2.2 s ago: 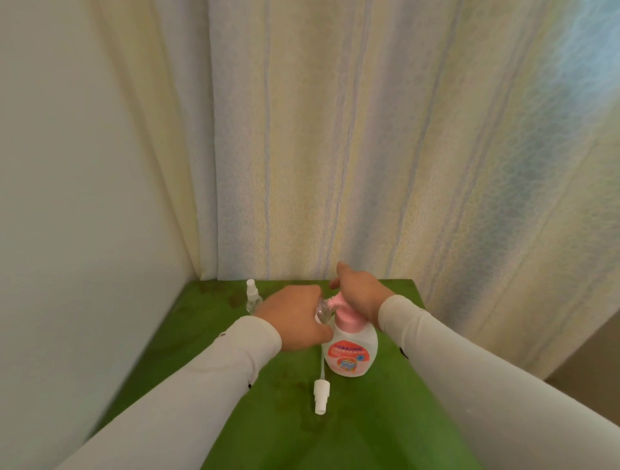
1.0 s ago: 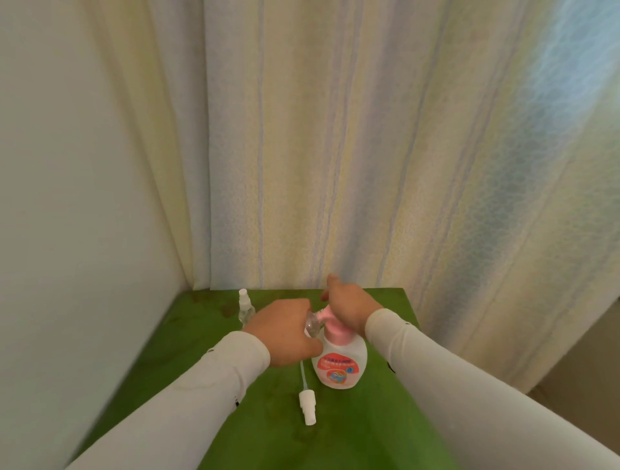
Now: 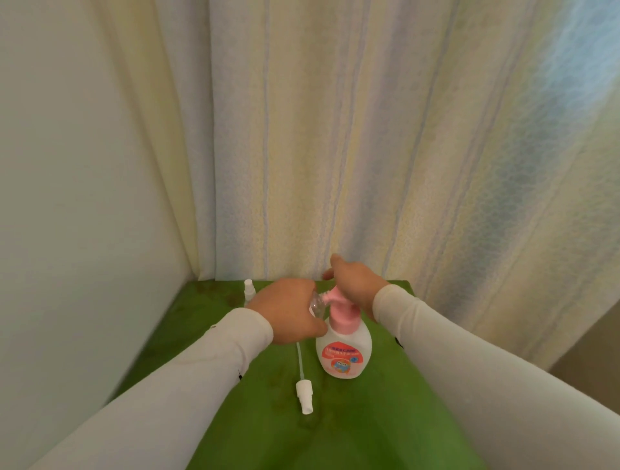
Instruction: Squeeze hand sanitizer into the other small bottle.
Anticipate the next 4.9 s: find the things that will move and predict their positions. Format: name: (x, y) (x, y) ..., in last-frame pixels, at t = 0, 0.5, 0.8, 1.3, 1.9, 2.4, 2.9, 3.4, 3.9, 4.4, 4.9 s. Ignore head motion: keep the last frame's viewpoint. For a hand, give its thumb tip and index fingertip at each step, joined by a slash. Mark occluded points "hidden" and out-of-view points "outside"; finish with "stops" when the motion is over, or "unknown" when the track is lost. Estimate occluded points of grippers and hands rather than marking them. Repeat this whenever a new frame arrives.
left hand: (322, 325)/(312, 312) (324, 326)/(314, 315) (323, 324)/(313, 313) (323, 328)/(311, 316) (323, 334)/(313, 322) (322, 331)/(312, 318) (322, 328)/(312, 316) (324, 330)/(312, 320) (324, 334)/(314, 324) (323, 334)/(313, 323) (320, 328)/(312, 315)
right hand: (335, 262)/(326, 278) (334, 276)/(330, 283) (337, 264)/(326, 283) (337, 274)/(330, 281) (340, 276)/(330, 291) (332, 273)/(328, 284) (331, 274)/(326, 280) (333, 271)/(325, 283) (336, 277)/(329, 285) (339, 270)/(327, 288) (336, 267)/(327, 283)

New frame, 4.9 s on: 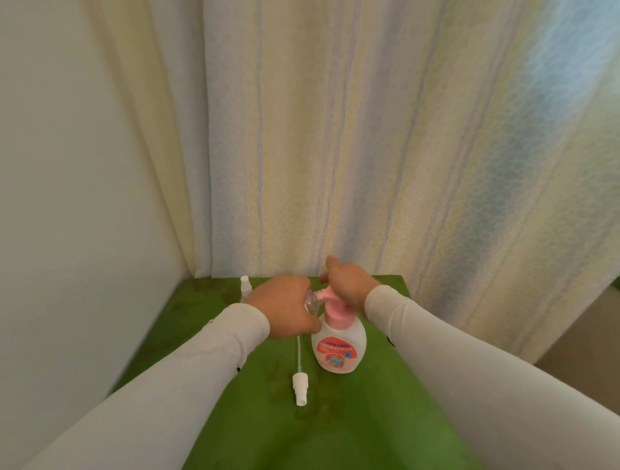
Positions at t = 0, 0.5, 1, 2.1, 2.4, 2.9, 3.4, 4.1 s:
right hand: (330, 262)/(322, 278) (327, 259)/(321, 277) (332, 260)/(321, 281) (325, 265)/(319, 280) (327, 276)/(322, 284) (328, 265)/(321, 277) (329, 268)/(322, 278) (325, 264)/(319, 280)

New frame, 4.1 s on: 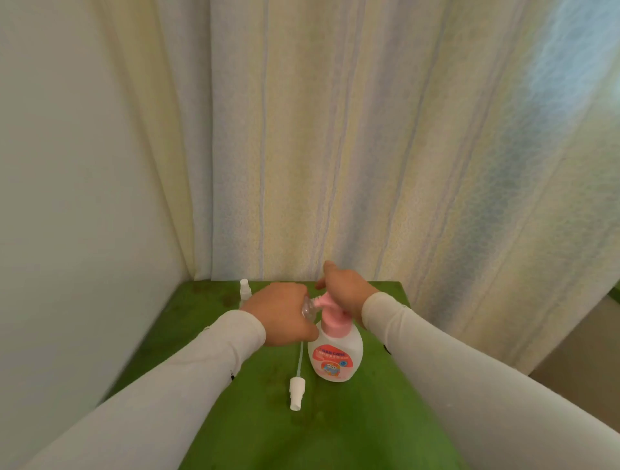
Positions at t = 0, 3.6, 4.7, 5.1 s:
right hand: (325, 269)/(319, 285) (323, 281)/(321, 289) (323, 288)/(319, 291) (323, 287)/(319, 290)

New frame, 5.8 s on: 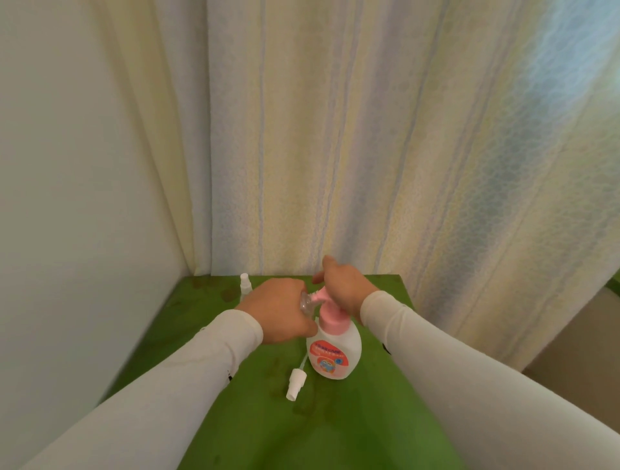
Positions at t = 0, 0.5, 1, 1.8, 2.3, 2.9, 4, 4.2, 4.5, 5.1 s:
right hand: (322, 269)/(319, 278) (318, 285)/(319, 286) (327, 276)/(321, 284) (325, 283)/(319, 284) (326, 278)/(319, 285) (323, 273)/(319, 281) (324, 265)/(316, 283) (319, 285)/(318, 286) (321, 265)/(315, 280) (316, 292)/(317, 287)

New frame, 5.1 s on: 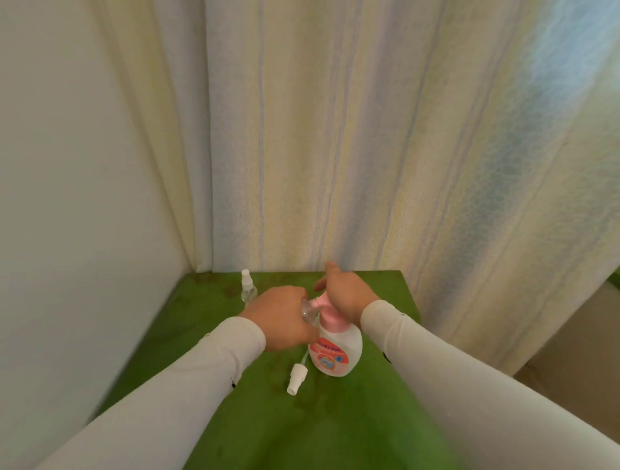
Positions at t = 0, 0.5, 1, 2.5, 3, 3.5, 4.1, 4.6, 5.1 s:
right hand: (317, 287)/(318, 282) (317, 277)/(317, 281) (325, 259)/(319, 275) (319, 292)/(320, 285) unknown

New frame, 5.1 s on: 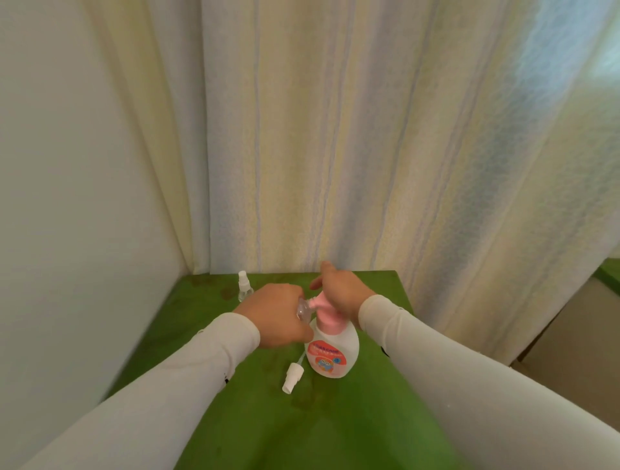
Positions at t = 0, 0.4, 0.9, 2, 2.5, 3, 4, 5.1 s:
right hand: (321, 271)/(315, 283) (312, 282)/(313, 282) (323, 264)/(314, 280) (309, 288)/(314, 286) (320, 268)/(313, 284) (321, 264)/(314, 278) (311, 285)/(312, 284) (317, 263)/(310, 281)

